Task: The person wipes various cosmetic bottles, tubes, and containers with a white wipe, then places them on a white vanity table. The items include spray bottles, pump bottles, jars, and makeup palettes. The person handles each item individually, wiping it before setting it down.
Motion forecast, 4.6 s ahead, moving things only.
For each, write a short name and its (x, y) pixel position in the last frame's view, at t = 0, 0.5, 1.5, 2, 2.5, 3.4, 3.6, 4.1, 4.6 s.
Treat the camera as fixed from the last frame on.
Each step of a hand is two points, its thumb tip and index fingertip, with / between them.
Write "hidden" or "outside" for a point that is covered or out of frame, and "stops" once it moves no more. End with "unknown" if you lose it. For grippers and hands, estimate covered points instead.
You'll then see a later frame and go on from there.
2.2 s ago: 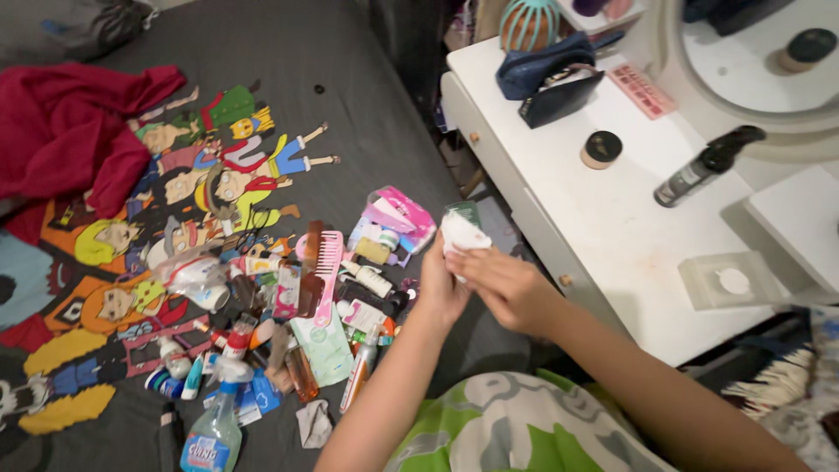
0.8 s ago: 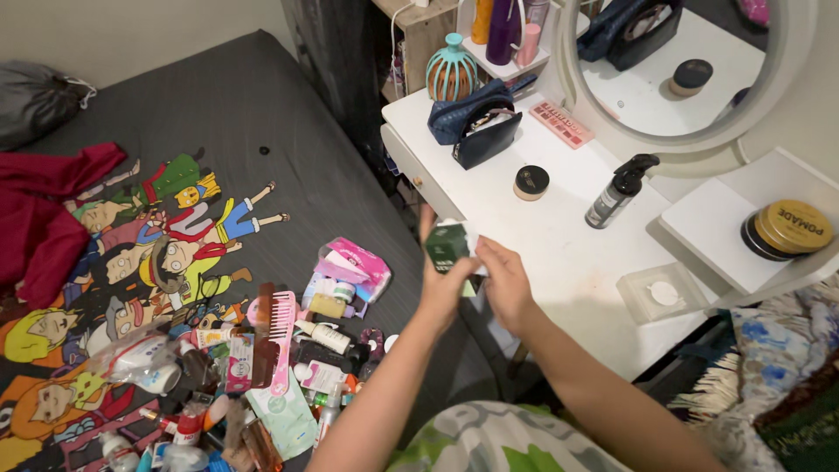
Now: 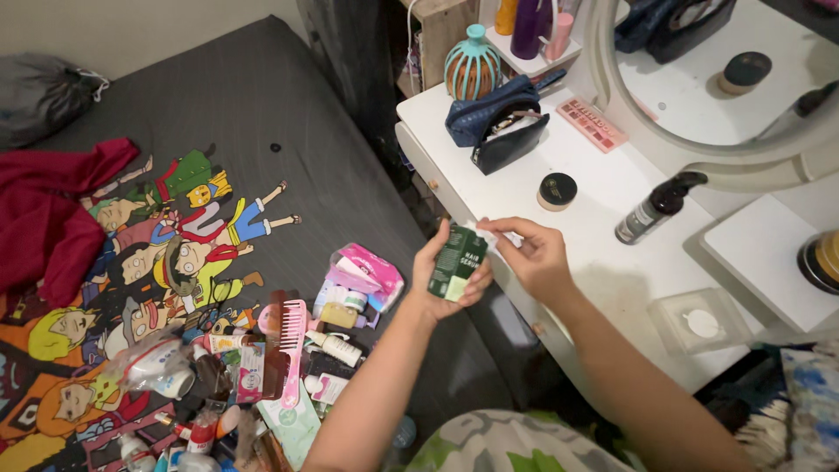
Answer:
green hair serum box: (458, 262) (496, 210) (580, 78) (568, 76) stops
white wipe: (510, 243) (537, 196) (588, 85) (588, 117) (479, 224) (370, 307) (372, 310) (385, 315) (421, 268)
yellow bottle with purple pump: (341, 315) (341, 315) (341, 315) (341, 315) (341, 315) (341, 315) (347, 299) (354, 342) (371, 305)
left hand: (442, 218)/(491, 225) (487, 162)/(516, 203) (511, 149)/(507, 93) (505, 160)/(500, 105) (449, 270)/(430, 228) (325, 398)/(301, 374) (315, 404)/(294, 381) (357, 321)/(384, 326) (372, 287)/(386, 285)
right hand: (496, 240)/(485, 227) (513, 210)/(512, 183) (575, 78)/(598, 66) (581, 103)/(580, 104) (477, 202)/(471, 200) (360, 315)/(370, 299) (361, 316)/(371, 307) (377, 318)/(354, 307) (427, 267)/(417, 250)

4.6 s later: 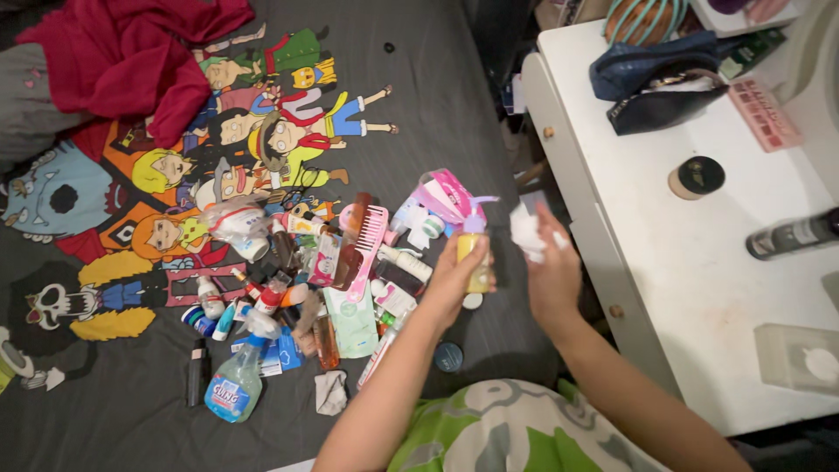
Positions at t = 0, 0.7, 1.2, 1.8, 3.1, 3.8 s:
white wipe: (530, 232) (540, 231) (592, 254) (699, 245) (798, 74) (804, 103)
yellow bottle with purple pump: (475, 256) (527, 239) (584, 255) (649, 234) (788, 60) (748, 49)
left hand: (475, 237)/(486, 238) (520, 229)/(513, 203) (577, 230)/(566, 201) (652, 239)/(624, 232) (654, 116)/(658, 73) (629, 128)/(629, 76)
right hand: (539, 234)/(530, 211) (535, 240)/(537, 200) (590, 261)/(580, 231) (676, 252)/(693, 219) (774, 64)/(801, 57) (801, 86)/(801, 86)

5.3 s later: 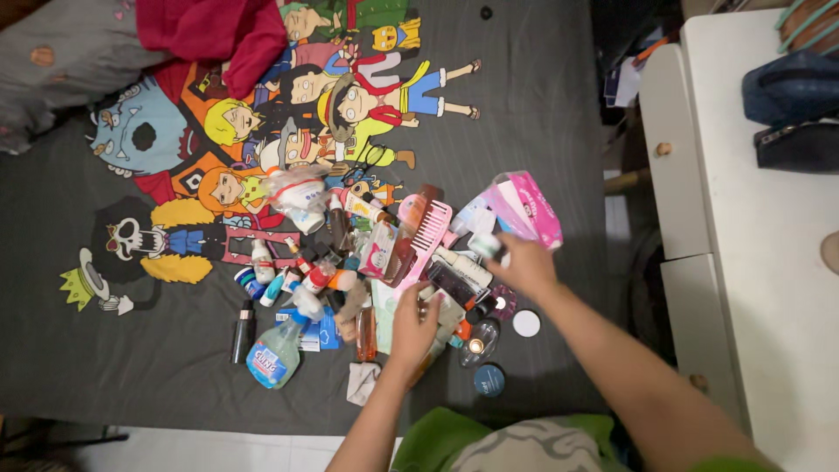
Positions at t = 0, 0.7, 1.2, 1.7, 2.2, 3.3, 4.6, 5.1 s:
white wipe: (503, 260) (525, 327) (586, 337) (663, 348) (629, 403) (745, 347) (695, 332) (765, 416)
small white jar with green label: (484, 245) (521, 278) (567, 318) (586, 313) (573, 309) (616, 294) (652, 299) (713, 338)
left hand: (439, 296)/(430, 282) (505, 277)/(528, 275) (552, 292)/(566, 286) (581, 298)/(607, 301) (561, 291)/(580, 315) (624, 289)/(627, 279) (683, 332)/(655, 291) (714, 336)/(710, 331)
right hand: (486, 262)/(495, 239) (540, 333)/(529, 300) (610, 325)/(585, 292) (686, 363)/(683, 327) (648, 399)/(634, 393) (762, 355)/(763, 325) (709, 354)/(707, 331) (784, 437)/(784, 429)

